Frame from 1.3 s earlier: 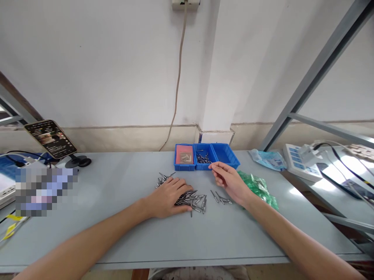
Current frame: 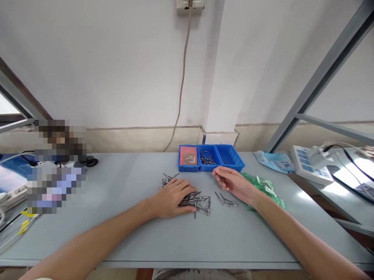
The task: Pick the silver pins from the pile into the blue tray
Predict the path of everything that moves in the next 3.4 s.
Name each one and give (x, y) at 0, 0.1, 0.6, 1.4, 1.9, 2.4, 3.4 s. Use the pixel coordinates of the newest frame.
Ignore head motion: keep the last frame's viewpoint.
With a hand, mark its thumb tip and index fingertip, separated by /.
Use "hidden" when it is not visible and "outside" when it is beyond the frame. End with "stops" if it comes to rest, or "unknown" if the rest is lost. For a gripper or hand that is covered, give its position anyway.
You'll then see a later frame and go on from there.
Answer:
small bunch of silver pins: (226, 201) (226, 201) (226, 201) (224, 200) (211, 201) (207, 200) (207, 200)
single silver pin: hidden hidden hidden hidden (202, 187) (204, 180) (211, 172)
right hand: (216, 168)/(214, 175) (216, 169)/(214, 175) (215, 172)/(214, 177) (220, 202)/(220, 196) (208, 188)/(211, 189) (209, 182)/(212, 186) (211, 173)/(209, 173)

